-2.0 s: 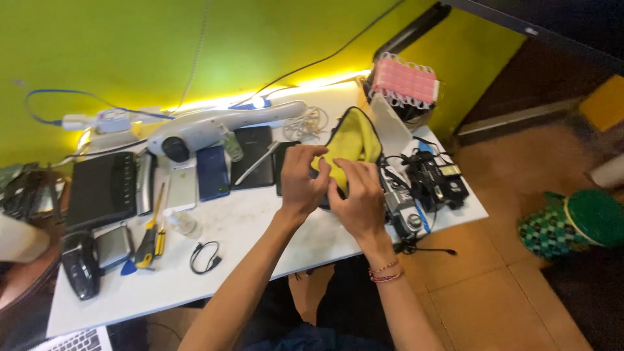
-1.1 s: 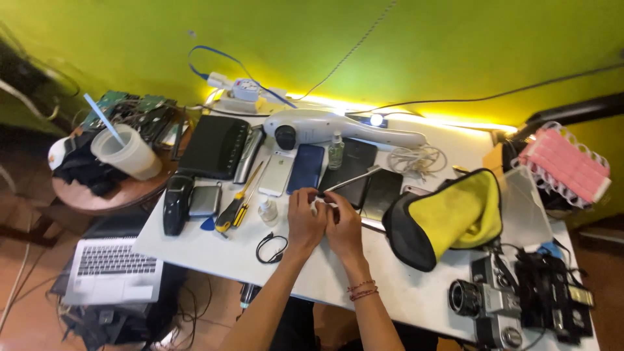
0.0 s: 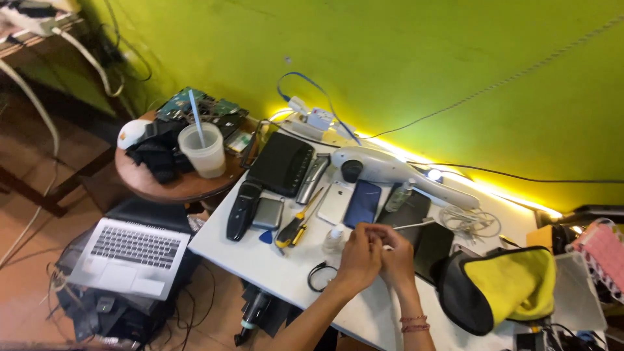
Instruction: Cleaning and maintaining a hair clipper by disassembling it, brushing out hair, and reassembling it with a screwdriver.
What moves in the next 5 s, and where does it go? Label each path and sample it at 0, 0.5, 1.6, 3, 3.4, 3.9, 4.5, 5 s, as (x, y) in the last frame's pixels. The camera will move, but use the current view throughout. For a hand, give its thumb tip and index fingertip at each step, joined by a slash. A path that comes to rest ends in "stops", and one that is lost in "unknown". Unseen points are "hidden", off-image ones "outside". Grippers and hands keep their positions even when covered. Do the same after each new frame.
silver and black hair clipper: (313, 179) (313, 179) (342, 164) (423, 278) (423, 281) (423, 282) (419, 273) (438, 283)
black clipper comb guard: hidden (330, 153) (343, 140) (435, 240) (436, 243) (435, 244) (425, 246) (447, 263)
left hand: (374, 239)/(373, 232) (324, 187)/(324, 184) (350, 186)/(355, 173) (419, 266)/(422, 257) (418, 268)/(423, 259) (417, 270)/(423, 260) (410, 267)/(416, 259) (459, 285)/(458, 250)
right hand: (370, 238)/(364, 228) (334, 193)/(327, 182) (363, 167)/(362, 158) (428, 285)/(444, 254) (430, 286)/(445, 255) (429, 287)/(445, 256) (411, 284)/(440, 261) (421, 285)/(457, 282)

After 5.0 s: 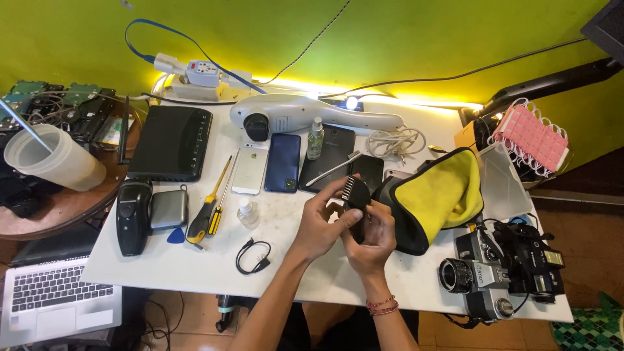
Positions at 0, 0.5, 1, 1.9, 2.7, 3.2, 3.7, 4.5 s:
silver and black hair clipper: (355, 214) (356, 219) (356, 220) (333, 230) (335, 228) (332, 234) (321, 204) (346, 198)
black clipper comb guard: (355, 192) (354, 196) (354, 197) (354, 191) (367, 186) hidden hidden hidden
left hand: (365, 213)/(358, 176) (361, 213)/(362, 182) (362, 217)/(361, 181) (339, 206)/(352, 200) (340, 209)/(355, 211) (333, 214)/(347, 229) (309, 197)/(319, 180) (338, 213)/(333, 187)
right hand: (340, 222)/(369, 207) (340, 221)/(370, 213) (337, 220)/(368, 211) (357, 210)/(369, 194) (383, 193)/(377, 187) (354, 209)/(352, 209) (343, 209)/(342, 198) (349, 208)/(347, 190)

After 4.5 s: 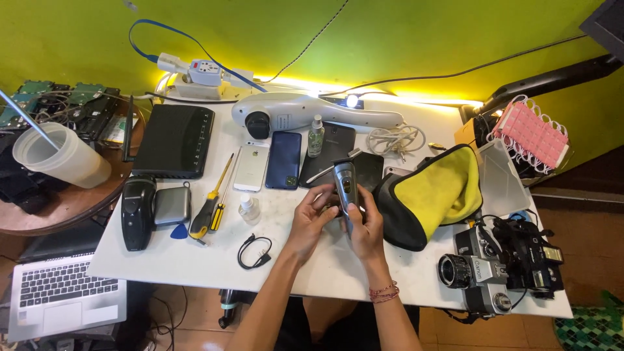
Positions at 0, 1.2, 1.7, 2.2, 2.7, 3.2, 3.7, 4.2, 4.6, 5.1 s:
silver and black hair clipper: (347, 195) (350, 200) (339, 197) (321, 205) (311, 211) (233, 239) (262, 227) (317, 207) stops
small clear spray bottle with white nozzle: (249, 208) (249, 208) (249, 208) (249, 208) (249, 208) (273, 199) (295, 192) (363, 205) (360, 208) (368, 209)
left hand: (339, 209)/(334, 183) (344, 214)/(337, 184) (330, 204)/(331, 182) (310, 194)/(329, 188) (307, 196)/(326, 191) (223, 218)/(241, 209) (255, 208)/(270, 198) (308, 194)/(324, 188) (309, 197)/(324, 184) (310, 197)/(322, 193)
right hand: (350, 204)/(348, 186) (353, 209)/(356, 189) (329, 215)/(351, 190) (333, 218)/(339, 195) (343, 199)/(336, 186) (250, 206)/(247, 181) (292, 188)/(293, 178) (387, 176)/(354, 184) (368, 185)/(351, 189) (383, 177)/(364, 181)

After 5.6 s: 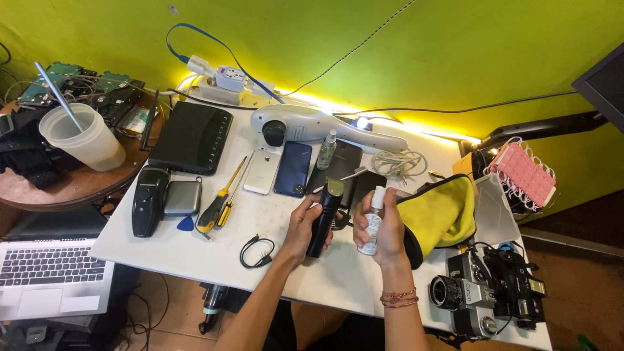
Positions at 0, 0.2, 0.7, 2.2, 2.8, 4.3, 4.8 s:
silver and black hair clipper: (325, 217) (325, 219) (327, 221) (311, 218) (323, 222) (333, 215) (335, 218)
small clear spray bottle with white nozzle: (371, 222) (371, 222) (371, 214) hidden hidden (319, 197) (319, 197)
white toothbrush: (348, 177) (348, 177) (348, 177) (348, 177) (345, 183) (369, 210) (379, 204)
left hand: (320, 206)/(331, 202) (322, 208)/(332, 204) (326, 211)/(335, 204) (305, 209)/(316, 201) (319, 215)/(330, 207) (340, 222)/(331, 200) (339, 224)/(334, 203)
right hand: (394, 191)/(365, 207) (379, 186)/(356, 215) (373, 189)/(360, 224) (348, 185)/(329, 178) (336, 197)/(334, 184) (372, 221)/(370, 207) (389, 217)/(381, 204)

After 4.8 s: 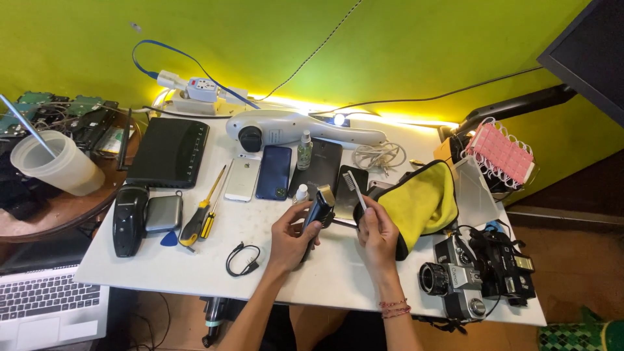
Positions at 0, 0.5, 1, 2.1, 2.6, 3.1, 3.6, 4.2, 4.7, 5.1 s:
silver and black hair clipper: (315, 216) (312, 221) (315, 223) (317, 215) (319, 218) (325, 221) (322, 219) (324, 222) (322, 219) (328, 225)
white toothbrush: (360, 198) (353, 208) (348, 202) (351, 217) (348, 210) (354, 203) (359, 213) (344, 205) (357, 213) (351, 210)
left hand: (320, 222)/(313, 202) (311, 217)/(315, 202) (316, 222)/(317, 205) (326, 230)/(313, 202) (330, 232)/(314, 203) (334, 236)/(320, 206) (332, 236)/(316, 206) (332, 235)/(319, 207) (331, 232)/(317, 205) (333, 235)/(324, 212)
right hand: (370, 209)/(360, 198) (360, 217)/(354, 206) (358, 213)/(351, 196) (353, 224)/(351, 208) (357, 219)/(349, 206) (363, 216)/(359, 201) (371, 228)/(365, 212) (353, 216)/(347, 204) (362, 226)/(357, 212) (358, 220)/(355, 206)

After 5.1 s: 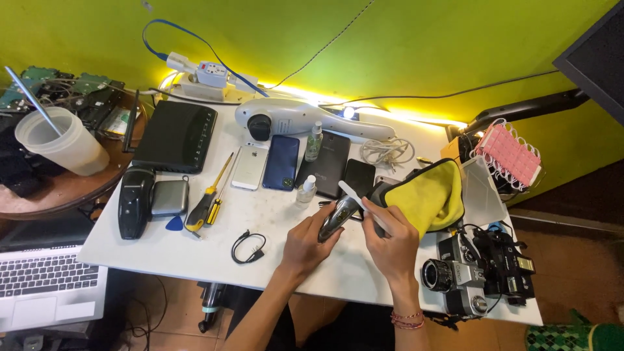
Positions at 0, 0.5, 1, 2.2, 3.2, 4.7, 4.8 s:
silver and black hair clipper: (336, 218) (333, 216) (336, 217) (333, 213) (332, 212) stops
white toothbrush: (361, 204) (367, 214) (368, 217) (367, 219) (370, 219) (361, 219) (362, 218)
left hand: (341, 228)/(334, 205) (337, 227)/(328, 205) (338, 230)/(330, 206) (337, 226)/(329, 204) (334, 226)/(326, 205) (323, 220)/(323, 205) (328, 223)/(326, 206)
right hand: (368, 214)/(365, 200) (370, 221)/(368, 207) (369, 224)/(370, 212) (368, 224)/(370, 213) (374, 226)/(376, 216) (364, 226)/(364, 217) (365, 224)/(364, 214)

